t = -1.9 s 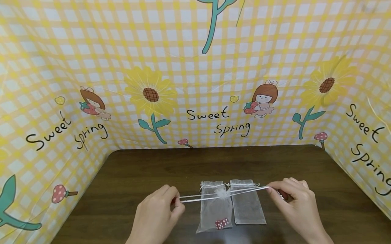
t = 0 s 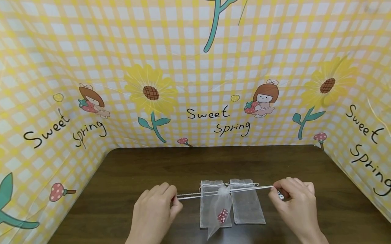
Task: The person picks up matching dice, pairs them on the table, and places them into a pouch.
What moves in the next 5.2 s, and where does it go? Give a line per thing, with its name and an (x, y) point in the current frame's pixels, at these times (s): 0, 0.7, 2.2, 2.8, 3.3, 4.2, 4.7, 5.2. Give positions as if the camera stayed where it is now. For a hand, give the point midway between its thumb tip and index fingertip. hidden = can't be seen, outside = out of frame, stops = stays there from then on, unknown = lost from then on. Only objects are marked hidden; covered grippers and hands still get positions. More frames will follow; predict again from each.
sheer drawstring pouch with red dice: (219, 210) (205, 214) (178, 204) (179, 202) (181, 201) (176, 204) stops
left hand: (164, 201) (151, 202) (137, 190) (151, 197) (162, 202) (155, 203) (171, 194) (196, 203)
right hand: (267, 190) (247, 195) (204, 187) (195, 195) (185, 210) (191, 204) (212, 189) (244, 180)

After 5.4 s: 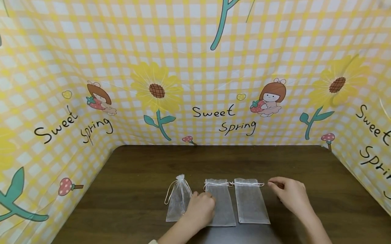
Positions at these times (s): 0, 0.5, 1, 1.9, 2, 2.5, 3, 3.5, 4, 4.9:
white die: (287, 198) (287, 198) (286, 198) (282, 197) (277, 197) (251, 210) (234, 237) (230, 243) hidden hidden
right hand: (260, 181) (278, 186) (278, 194) (274, 196) (269, 197) (244, 208) (231, 236) outside (227, 243) (275, 193)

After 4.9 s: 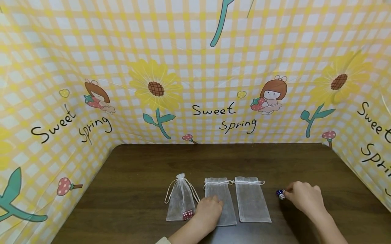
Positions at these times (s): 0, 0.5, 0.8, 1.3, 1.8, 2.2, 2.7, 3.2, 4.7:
white die: (282, 197) (282, 196) (282, 196) (281, 194) (266, 195) (258, 203) (253, 215) (246, 232) (245, 239)
right hand: (276, 191) (274, 195) (274, 195) (272, 194) (259, 196) (251, 203) (246, 215) (239, 231) (240, 241)

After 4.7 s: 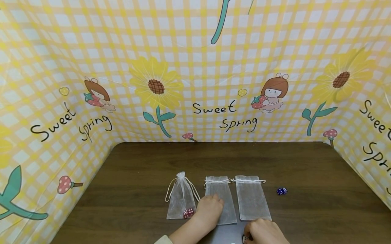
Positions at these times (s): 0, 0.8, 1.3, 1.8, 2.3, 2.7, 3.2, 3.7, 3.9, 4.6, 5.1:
sheer white drawstring pouch: (224, 197) (224, 197) (224, 197) (222, 196) (221, 193) (222, 191) (241, 198) (248, 209) (250, 211) (249, 214) (248, 210)
left hand: (210, 206) (210, 207) (210, 206) (209, 205) (208, 202) (208, 197) (221, 205) (230, 217) (233, 223) (239, 235) (237, 229)
right hand: (240, 239) (243, 238) (246, 238) (245, 236) (246, 233) (247, 226) (245, 213) (252, 205) (250, 200) (246, 196) (249, 194)

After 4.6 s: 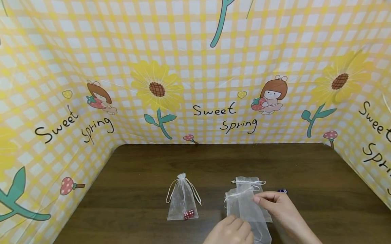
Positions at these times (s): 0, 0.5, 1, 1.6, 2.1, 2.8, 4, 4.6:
sheer white drawstring pouch: (249, 214) (248, 210) (246, 206) (244, 209) (243, 214) (235, 211) (223, 202) (222, 203)
left hand: (239, 235) (237, 228) (219, 198) (217, 189) (218, 199) (214, 201) (204, 195) (204, 197)
right hand: (246, 197) (248, 194) (252, 196) (250, 202) (248, 208) (241, 209) (238, 241) (239, 234)

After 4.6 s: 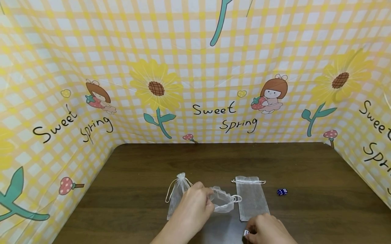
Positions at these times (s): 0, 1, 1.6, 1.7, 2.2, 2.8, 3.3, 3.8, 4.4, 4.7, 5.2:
sheer white drawstring pouch: (222, 203) (223, 205) (223, 206) (224, 207) (225, 209) (224, 213) (224, 214) (224, 209) stops
white die: (246, 233) (255, 196) (255, 192) (255, 191) (242, 194) (230, 202) (227, 205) hidden hidden hidden hidden
left hand: (203, 197) (205, 199) (205, 200) (206, 201) (207, 203) (208, 204) (209, 204) (207, 200) stops
right hand: (239, 234) (249, 197) (248, 192) (248, 192) (236, 194) (224, 202) (222, 204) (234, 198) (229, 243) outside (227, 237)

